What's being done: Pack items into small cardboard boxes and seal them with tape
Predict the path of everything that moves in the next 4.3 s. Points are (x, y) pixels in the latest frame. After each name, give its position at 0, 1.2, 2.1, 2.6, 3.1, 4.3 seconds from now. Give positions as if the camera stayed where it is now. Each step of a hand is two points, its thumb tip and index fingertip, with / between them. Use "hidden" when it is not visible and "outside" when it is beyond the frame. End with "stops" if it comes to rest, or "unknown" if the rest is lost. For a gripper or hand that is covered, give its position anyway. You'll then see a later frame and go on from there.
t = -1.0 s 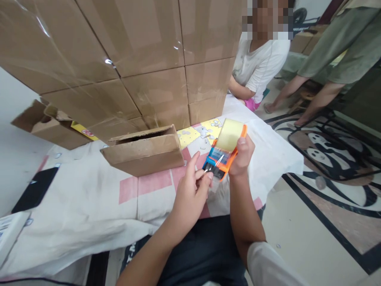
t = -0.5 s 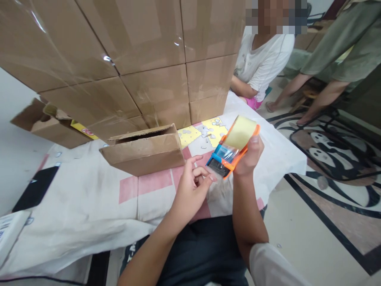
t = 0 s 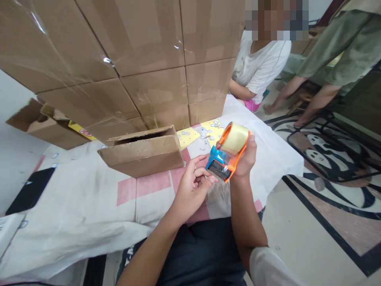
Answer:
orange and blue tape dispenser: (228, 153) (223, 151) (221, 156) (223, 156) hidden (224, 159)
left hand: (216, 176)/(207, 158) (213, 175)/(203, 159) (211, 175)/(202, 162) (218, 177)/(205, 159) (223, 180)/(204, 159) (220, 181)/(204, 168)
right hand: (254, 133)/(227, 134) (248, 134)/(226, 135) (243, 135)/(227, 136) (248, 135)/(226, 137) unknown

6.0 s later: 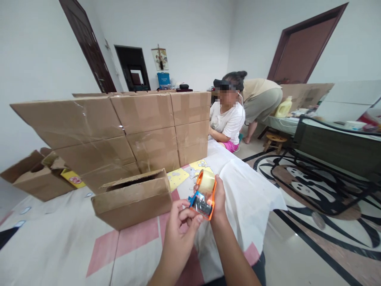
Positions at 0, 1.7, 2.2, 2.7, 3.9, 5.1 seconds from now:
orange and blue tape dispenser: hidden (203, 194) (203, 194) (203, 193) (188, 192) (181, 197)
strip of clear tape: hidden hidden hidden hidden (143, 202) (132, 196)
left hand: (199, 213)/(189, 207) (196, 212)/(186, 205) (194, 210)/(184, 206) (195, 212)/(186, 207) (139, 201)/(139, 200) (103, 215)/(109, 215)

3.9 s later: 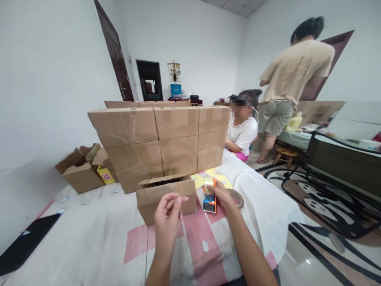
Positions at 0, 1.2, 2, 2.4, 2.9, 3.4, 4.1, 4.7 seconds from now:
small cardboard box: (166, 198) (166, 198) (166, 200) (169, 196) (172, 195) stops
strip of clear tape: (182, 199) (173, 193) (162, 193) (162, 189) stops
left hand: (180, 197)/(177, 197) (158, 205)/(159, 206) (161, 201)/(161, 189) (166, 204)/(165, 189) (165, 203)/(162, 187) (169, 205)/(165, 189) (172, 202)/(167, 190) (172, 202)/(168, 191)
right hand: (205, 186)/(207, 183) (193, 184)/(193, 181) (177, 188)/(176, 192) (167, 182)/(171, 186) (164, 185)/(167, 188) (166, 187)/(168, 189) (167, 185)/(170, 186) (167, 185)/(170, 183)

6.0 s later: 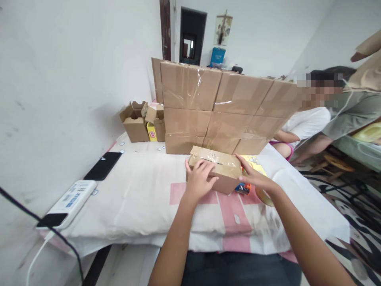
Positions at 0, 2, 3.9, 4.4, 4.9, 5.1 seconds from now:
small cardboard box: (215, 170) hidden (284, 150) stops
small cardboard box with notched flaps: (135, 123) (135, 122) hidden (205, 172) (222, 169) (220, 171)
yellow snack box: (152, 133) (149, 128) (202, 199) (217, 202) (216, 199) (213, 197)
left hand: (217, 178)/(217, 168) (128, 120)/(130, 121) unknown
right hand: (236, 177)/(234, 155) (143, 136)/(146, 124) (176, 207)/(168, 203) (209, 207)/(210, 188) (210, 205)/(208, 187) (210, 201)/(206, 185)

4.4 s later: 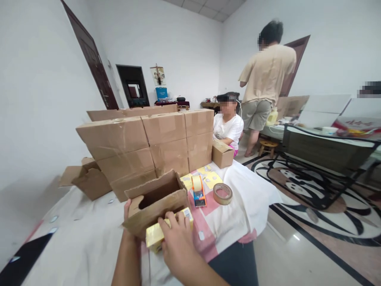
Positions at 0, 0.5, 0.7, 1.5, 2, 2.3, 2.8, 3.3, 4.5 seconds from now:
orange and blue tape dispenser: (198, 191) (198, 191) (198, 191) (198, 191) (198, 191) (198, 191) (198, 191) (198, 191) (210, 190)
small cardboard box with notched flaps: (156, 204) (167, 194) (166, 197) (165, 205) (163, 209) (163, 209) (166, 210) (167, 215) (170, 214)
yellow snack box: (168, 230) (169, 226) (168, 226) (185, 229) (165, 202) (157, 213) (168, 202) hidden hidden
left hand: (132, 198)/(146, 197) (135, 197)/(142, 193) (120, 207)/(132, 197) (133, 224)/(143, 206) (135, 225)/(137, 218) (137, 223)/(142, 211) (135, 212)/(138, 205) (136, 208)/(145, 211) (195, 199)/(188, 185)
right hand: (162, 240)/(159, 220) (164, 237)/(158, 219) (164, 232)/(157, 218) (189, 226)/(186, 204) (172, 203)/(163, 198) (162, 210)/(154, 208) (192, 197)/(188, 196) (190, 197)/(186, 188) (212, 184)/(208, 185)

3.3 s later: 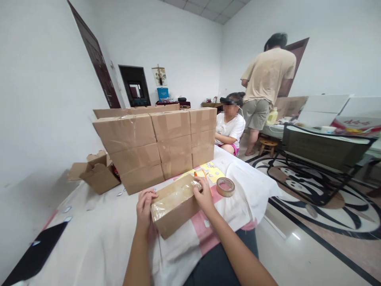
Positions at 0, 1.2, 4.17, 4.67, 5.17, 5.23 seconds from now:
orange and blue tape dispenser: (197, 174) (218, 181) (220, 191) (223, 190) stops
left hand: (147, 196)/(155, 201) (202, 188)/(195, 176) (218, 207)/(208, 200) (217, 207)/(204, 203) (218, 206)/(209, 202) (218, 207)/(209, 200)
right hand: (196, 189)/(193, 181) (217, 176)/(212, 177) (224, 176)/(218, 184) unknown

